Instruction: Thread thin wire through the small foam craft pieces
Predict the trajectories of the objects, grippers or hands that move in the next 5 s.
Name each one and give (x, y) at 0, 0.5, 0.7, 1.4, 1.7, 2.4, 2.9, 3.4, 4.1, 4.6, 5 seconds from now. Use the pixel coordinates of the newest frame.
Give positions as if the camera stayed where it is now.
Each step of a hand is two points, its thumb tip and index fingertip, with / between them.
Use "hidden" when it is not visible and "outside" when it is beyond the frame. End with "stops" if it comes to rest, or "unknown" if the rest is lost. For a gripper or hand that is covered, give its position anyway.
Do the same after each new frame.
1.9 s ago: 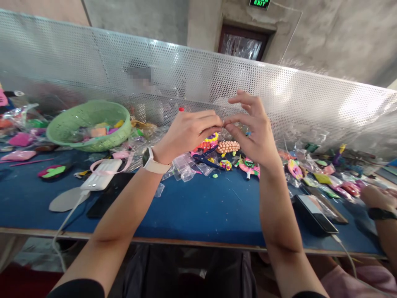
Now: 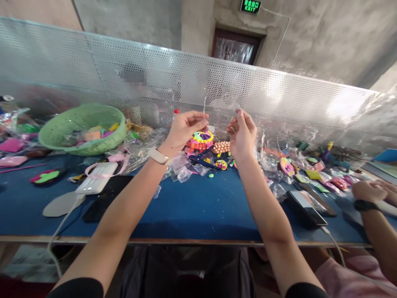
left hand: (212, 121)/(207, 119) (209, 120)/(205, 117) (210, 122)/(207, 117) (206, 118)/(204, 117) (205, 115)/(204, 120) (208, 120)/(203, 127) (212, 127)/(203, 127) (210, 126)/(203, 127) stops
right hand: (238, 106)/(232, 110) (233, 108)/(231, 115) (234, 107)/(231, 116) (233, 112)/(230, 121) (233, 115)/(231, 121) (232, 113)/(230, 120) stops

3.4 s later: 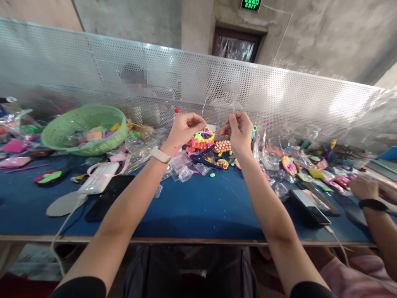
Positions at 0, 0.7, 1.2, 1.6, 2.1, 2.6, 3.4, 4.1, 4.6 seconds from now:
thin wire loop frame: (218, 93) (218, 93) (220, 93) (218, 94) (219, 96) (217, 99) (214, 111) (210, 111) (217, 108)
left hand: (211, 125)/(204, 126) (210, 124)/(206, 124) (211, 123)/(207, 125) (210, 123)/(206, 125) (211, 123)/(208, 125) (207, 118)/(204, 127) (215, 126)/(210, 127) stops
right hand: (230, 110)/(231, 120) (230, 111)/(229, 120) (231, 110)/(231, 119) (231, 110)/(230, 120) (231, 110)/(231, 120) (228, 112)/(228, 123) (220, 115)/(223, 125) (218, 117)/(222, 123) (227, 112)/(229, 122)

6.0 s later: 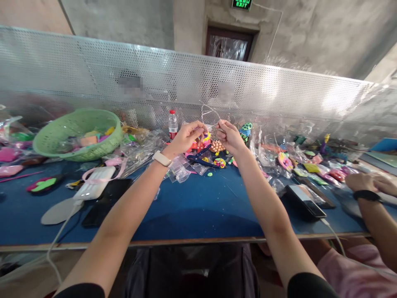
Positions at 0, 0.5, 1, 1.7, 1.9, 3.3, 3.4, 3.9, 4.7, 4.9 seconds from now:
thin wire loop frame: (210, 114) (214, 103) (212, 117) (210, 127) (210, 126) (207, 133) stops
left hand: (207, 128)/(205, 134) (206, 129)/(204, 130) (200, 133)/(207, 133) (208, 131)/(208, 131) (209, 132)/(208, 132) (203, 133)/(205, 136) (204, 134)/(204, 137) (205, 134)/(206, 140) (207, 130)/(206, 133) (208, 128)/(204, 137)
right hand: (216, 116)/(220, 125) (225, 110)/(225, 120) (219, 119)/(223, 125) (210, 128)/(212, 129) (209, 130)/(208, 128) (204, 133)/(209, 140) (206, 129)/(208, 138) (204, 134)/(203, 138) (207, 129)/(207, 136) (209, 129)/(206, 134)

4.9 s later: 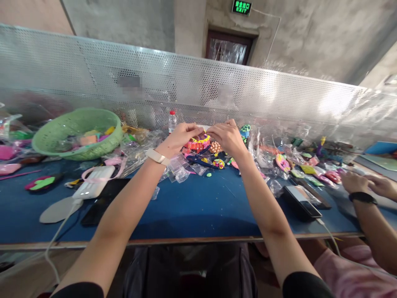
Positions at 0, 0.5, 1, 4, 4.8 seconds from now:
thin wire loop frame: (205, 133) (205, 137) (204, 150) hidden hidden
left hand: (207, 129)/(203, 138) (207, 136)/(202, 144) (202, 137)/(204, 141) unknown
right hand: (208, 130)/(205, 135) (205, 134)/(201, 139) (205, 136)/(206, 143) (191, 166)/(190, 157) (212, 163)/(210, 165)

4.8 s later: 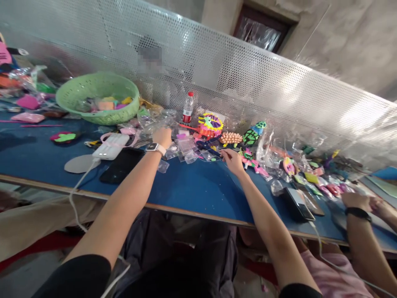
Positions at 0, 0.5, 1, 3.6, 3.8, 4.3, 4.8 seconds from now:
dark blue pliers: (212, 148) (212, 148) (212, 148) hidden (241, 142) (234, 147) (225, 143)
straight thin wire piece: hidden hidden hidden (202, 153) (209, 142) (216, 152) (213, 140)
left hand: (171, 135)/(172, 135) (163, 139)/(159, 135) unknown
right hand: (221, 150)/(217, 153) (224, 158)/(220, 156) (219, 154)/(218, 152) unknown

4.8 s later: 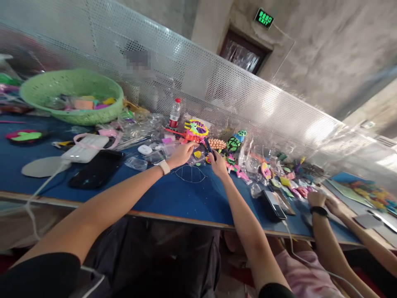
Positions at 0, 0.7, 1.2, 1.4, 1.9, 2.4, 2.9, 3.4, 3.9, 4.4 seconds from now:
dark blue pliers: (210, 149) (205, 152) (204, 151) (204, 151) (200, 155) stops
straight thin wire piece: (198, 146) (197, 148) (195, 149) (190, 157) (177, 172) (184, 165) (192, 165) (196, 155) stops
left hand: (193, 146)/(198, 147) (193, 150)/(198, 152) (196, 150)/(197, 154) (196, 149)/(195, 153) (193, 159)/(201, 147) (191, 153)/(201, 144) (198, 153)/(198, 151) stops
right hand: (209, 152)/(207, 151) (203, 155)/(203, 158) (203, 156)/(203, 159) (202, 156)/(203, 160) (200, 159)/(201, 164) (200, 158)/(204, 165) (199, 159)/(204, 168) (200, 158)/(204, 167) (199, 158)/(203, 167) (201, 155)/(206, 167)

